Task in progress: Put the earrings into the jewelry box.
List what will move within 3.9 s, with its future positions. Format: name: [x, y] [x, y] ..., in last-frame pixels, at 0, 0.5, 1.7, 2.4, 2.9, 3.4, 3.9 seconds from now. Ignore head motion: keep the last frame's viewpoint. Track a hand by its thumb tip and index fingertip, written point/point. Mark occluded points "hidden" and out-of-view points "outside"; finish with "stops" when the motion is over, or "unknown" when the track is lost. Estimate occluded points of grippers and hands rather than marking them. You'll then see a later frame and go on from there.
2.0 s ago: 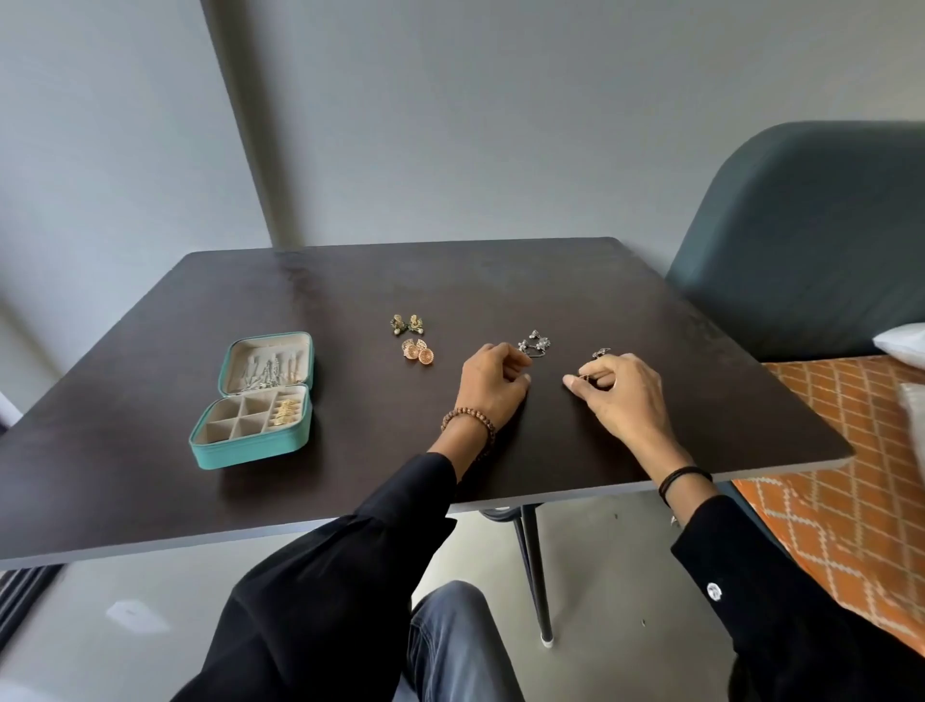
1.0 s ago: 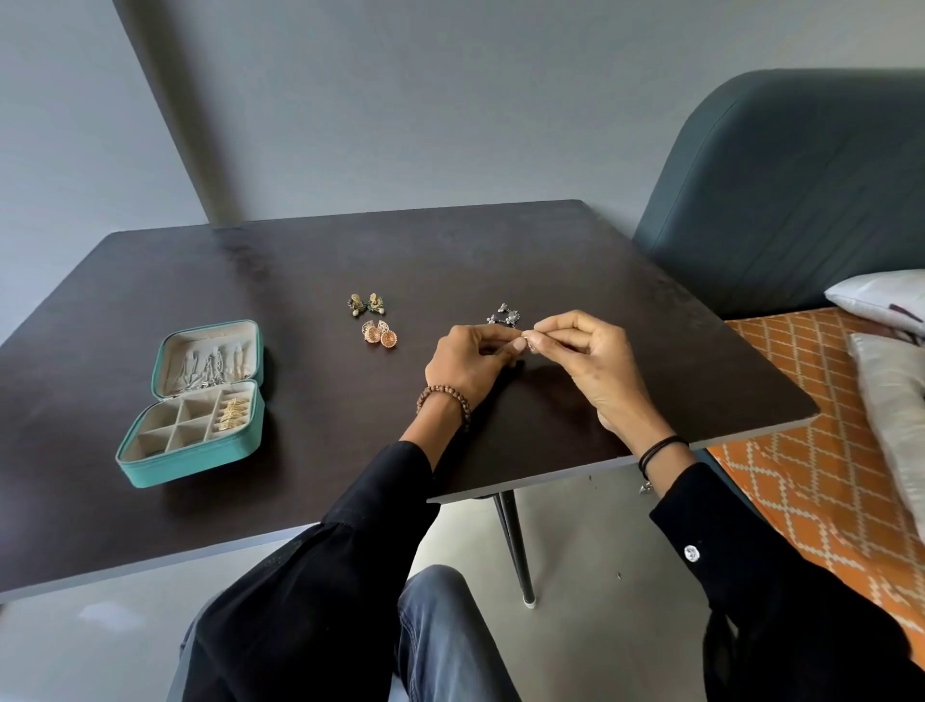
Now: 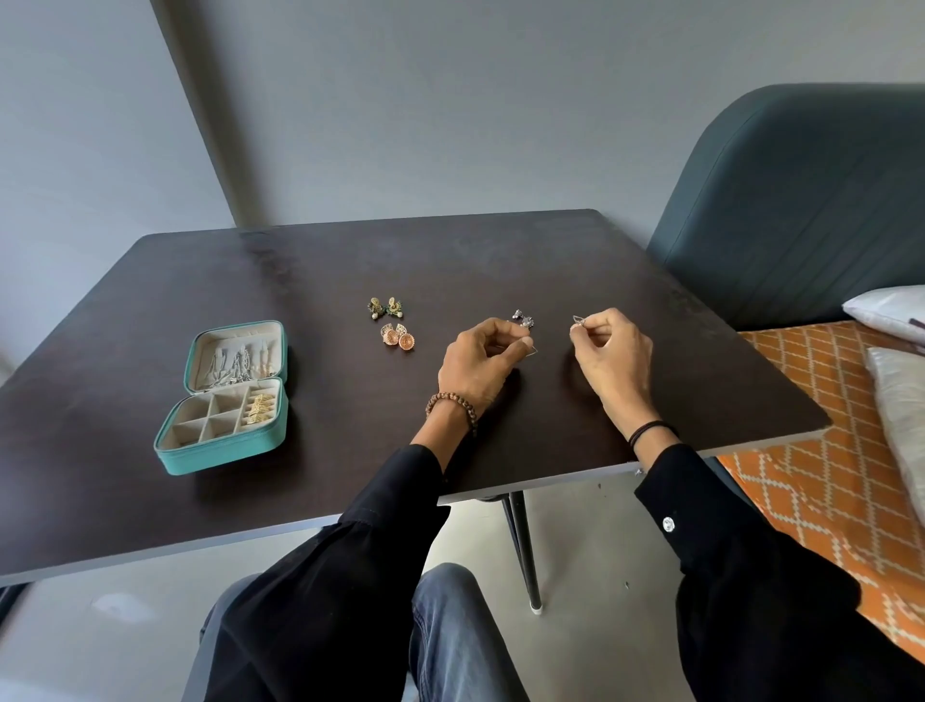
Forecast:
small silver triangle earring: [532, 350] hidden [402, 388] hidden hidden [395, 385] [395, 385]
small silver triangle earring: [578, 321] [556, 352] [423, 387] [403, 386] [405, 382] stops
left hand: [533, 341]/[529, 339] [520, 365]/[529, 356] [387, 371]/[411, 372] [393, 369]/[397, 365] [405, 374]/[413, 365] [488, 358]/[491, 346] [493, 334]/[502, 320]
right hand: [579, 326]/[582, 328] [550, 354]/[551, 351] [437, 346]/[416, 372] [404, 374]/[401, 362] [453, 368]/[447, 365] [520, 345]/[523, 336] [523, 318]/[517, 316]

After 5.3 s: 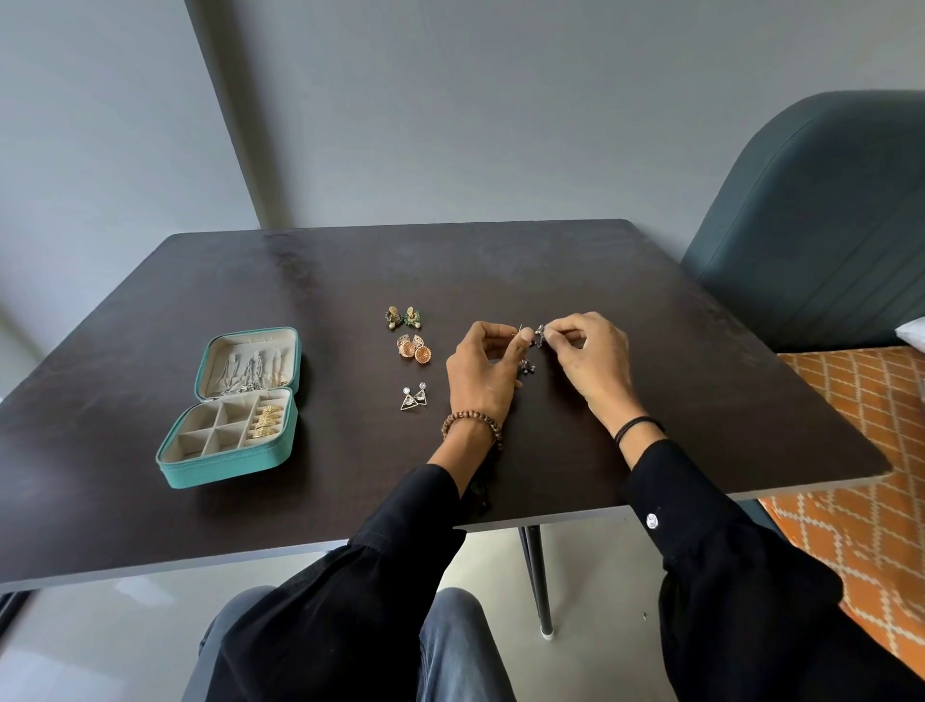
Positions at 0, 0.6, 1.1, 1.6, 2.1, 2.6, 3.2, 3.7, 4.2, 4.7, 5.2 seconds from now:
long silver dangling earring: [525, 355] [527, 357] [522, 384] [515, 396] [520, 401] [536, 430] [515, 432] [516, 399] [490, 415] [479, 425] [448, 417]
long silver dangling earring: [539, 337] [563, 351] [555, 371] [547, 372] [565, 383] [568, 383] [560, 374] [560, 390] [511, 396] [496, 405] [471, 412]
left hand: [528, 328]/[512, 338] [539, 336]/[517, 342] [531, 359]/[527, 363] [539, 352]/[543, 335] [553, 361]/[547, 353] [553, 383]/[557, 376] [541, 395]/[544, 396] [512, 373]/[527, 367] [496, 363]/[505, 365] [499, 384]/[496, 388] [448, 376]/[456, 368]
right hand: [552, 331]/[547, 330] [561, 329]/[557, 323] [563, 367]/[554, 359] [554, 357]/[536, 353] [556, 359]/[542, 359] [562, 362]/[548, 359] [567, 370]/[556, 365] [568, 361]/[564, 359] [530, 367]/[519, 371] [511, 371]/[496, 365] [471, 362]/[468, 354]

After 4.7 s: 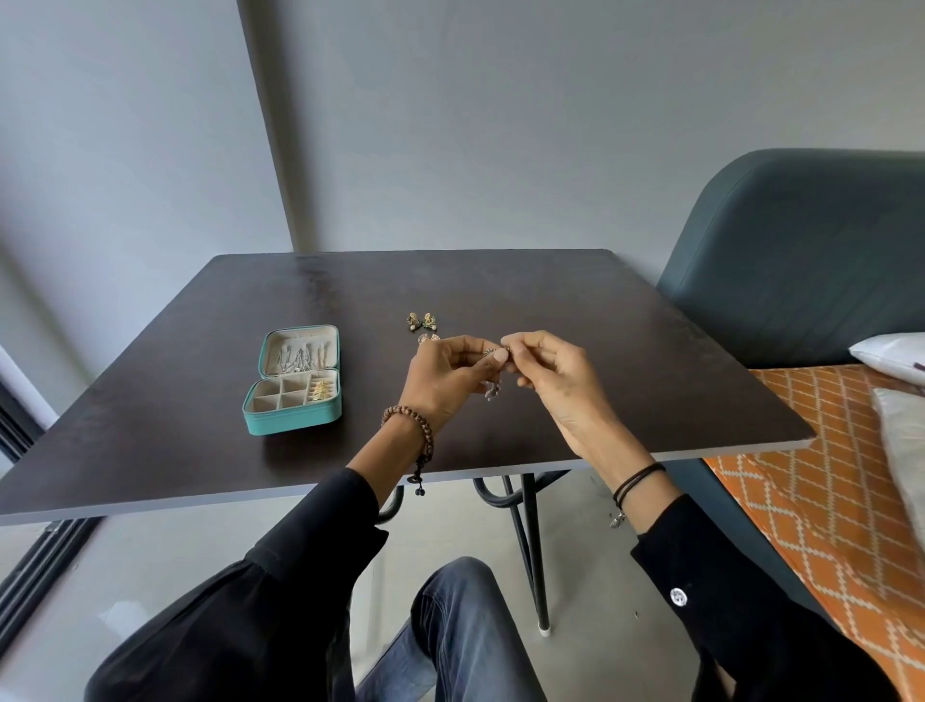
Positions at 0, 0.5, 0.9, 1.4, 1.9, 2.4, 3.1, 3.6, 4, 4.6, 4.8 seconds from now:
long silver dangling earring: [490, 388] [467, 380] [430, 371] [371, 378] [301, 361] [256, 353] [254, 387] [262, 395] stops
long silver dangling earring: [503, 373] [486, 374] [475, 368] [416, 378] [339, 362] [275, 352] [270, 385] [271, 392] stops
left hand: [506, 353]/[504, 359] [469, 346]/[474, 342] [435, 322]/[446, 323] [371, 329]/[388, 340] [267, 314]/[309, 326] [252, 329]/[256, 317] [244, 364]/[250, 366] [255, 377]/[261, 381] [245, 387]/[254, 381] [306, 354]/[316, 342] [372, 356]/[379, 348]
right hand: [514, 347]/[503, 344] [486, 335]/[483, 332] [464, 329]/[462, 329] [401, 329]/[400, 340] [377, 284]/[334, 330] [279, 326]/[278, 321] [277, 362]/[266, 361] [272, 374]/[265, 370] [279, 375]/[271, 371] [337, 351]/[329, 345] [392, 353]/[387, 349]

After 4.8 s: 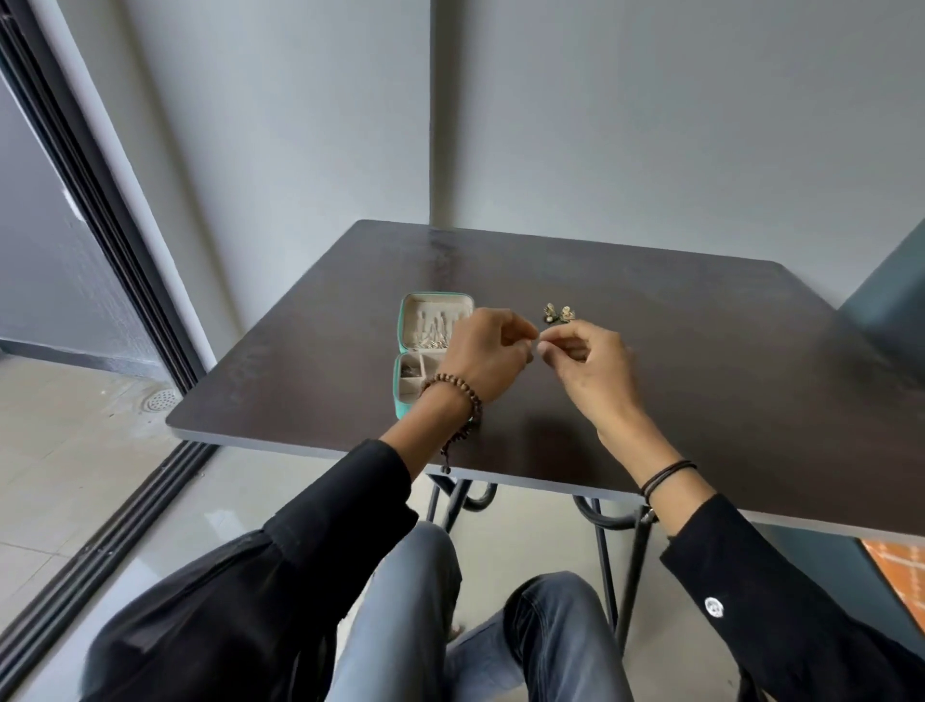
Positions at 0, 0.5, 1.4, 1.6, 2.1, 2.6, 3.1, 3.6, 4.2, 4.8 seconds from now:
small silver triangle earring: hidden hidden hidden hidden hidden [569, 367] [513, 348] [429, 350] [433, 372] [433, 372]
small silver triangle earring: hidden hidden hidden hidden hidden [602, 373] [537, 354] [443, 350] [441, 371] [441, 371]
left hand: [526, 345]/[533, 338] [569, 369]/[547, 370] [576, 364]/[570, 369] [576, 372]/[580, 371] [580, 391]/[583, 385] [569, 340]/[584, 354] [504, 317]/[521, 331] [427, 339]/[425, 327] [427, 347]/[430, 336] [536, 337]/[542, 333]
right hand: [543, 345]/[539, 340] [576, 369]/[585, 366] [590, 371]/[588, 361] [589, 376]/[584, 369] [592, 391]/[593, 377] [614, 345]/[594, 353] [581, 313]/[538, 336] [441, 352]/[441, 337] [460, 358]/[455, 341] [561, 354]/[560, 346]

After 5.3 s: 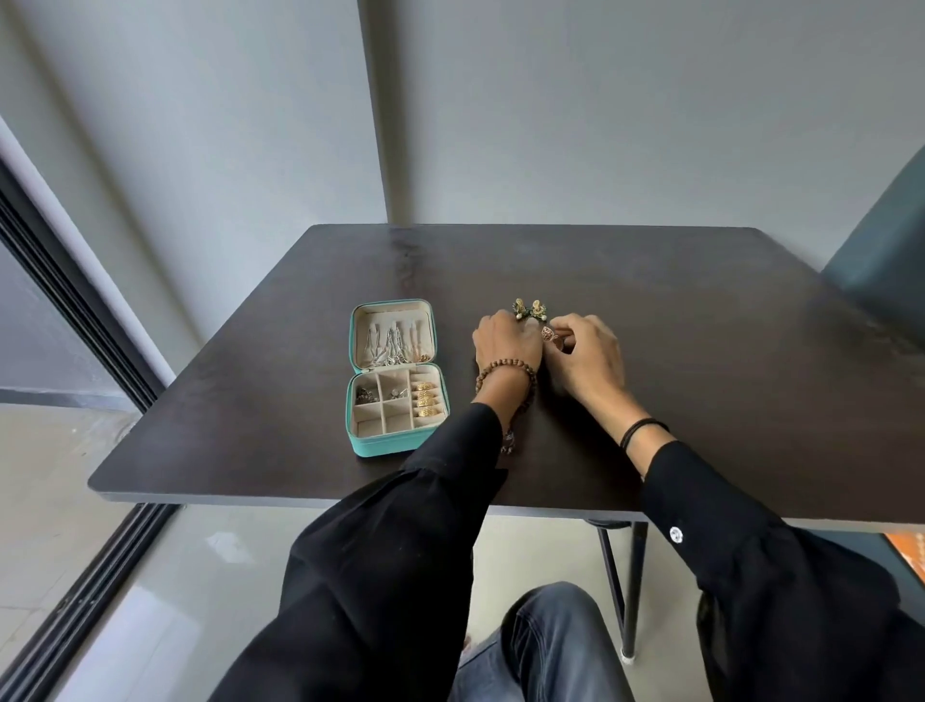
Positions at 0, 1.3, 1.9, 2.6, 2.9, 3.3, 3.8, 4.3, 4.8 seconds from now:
round peach drop earring: hidden [543, 349] [551, 373] [476, 363] [374, 380] [345, 404] [349, 415] [365, 421] [364, 426]
round peach drop earring: [548, 333] [561, 348] [578, 373] [502, 366] [419, 377] [374, 399] [367, 422] [375, 420] [371, 432]
left hand: [530, 321]/[522, 333] [547, 347]/[545, 344] [543, 353]/[557, 353] [480, 373]/[479, 352] [383, 380]/[376, 361] [357, 394]/[350, 379] [353, 399]/[340, 378] [367, 402]/[364, 396] [355, 411]/[368, 399]
right hand: [539, 338]/[549, 331] [555, 344]/[560, 341] [621, 326]/[570, 357] [492, 382]/[497, 350] [409, 390]/[417, 361] [362, 409]/[375, 387] [362, 415]/[371, 398] [380, 410]/[376, 400] [390, 417]/[371, 411]

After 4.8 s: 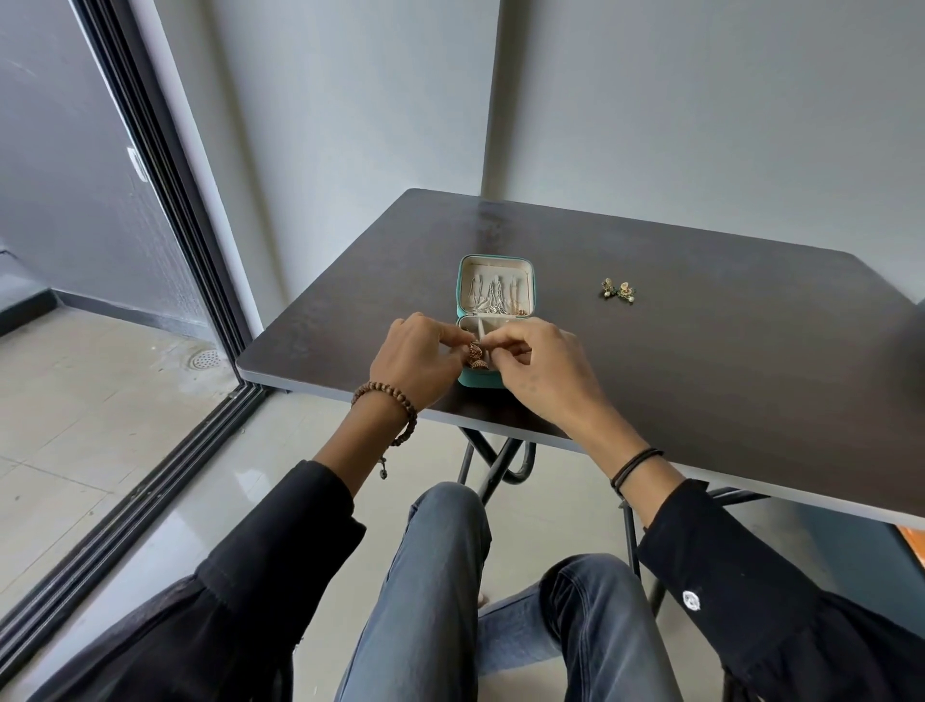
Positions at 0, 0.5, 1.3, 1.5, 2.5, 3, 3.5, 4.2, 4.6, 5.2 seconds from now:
gold and dark bell earring: [607, 288] [607, 288] hidden hidden [629, 301] [651, 338] [613, 325] [510, 305] [481, 319] [500, 338]
gold and dark bell earring: [626, 291] [626, 291] [626, 291] [627, 290] [645, 312] [668, 345] [649, 333] [548, 321] [501, 349] [501, 363]
left hand: [466, 341]/[475, 334] [462, 322]/[482, 317] [621, 277]/[604, 289] [607, 277]/[593, 281] [632, 296]/[636, 296] [647, 320]/[651, 319] [633, 305]/[637, 303] [508, 300]/[508, 292] [483, 311]/[478, 302] [501, 324]/[495, 315]
right hand: [498, 350]/[480, 343] [516, 343]/[499, 338] [640, 297]/[647, 293] [630, 294]/[639, 296] [652, 302]/[643, 297] [670, 329]/[665, 325] [698, 286]/[644, 314] [558, 326]/[547, 307] [508, 349]/[505, 330] [522, 349]/[516, 337]

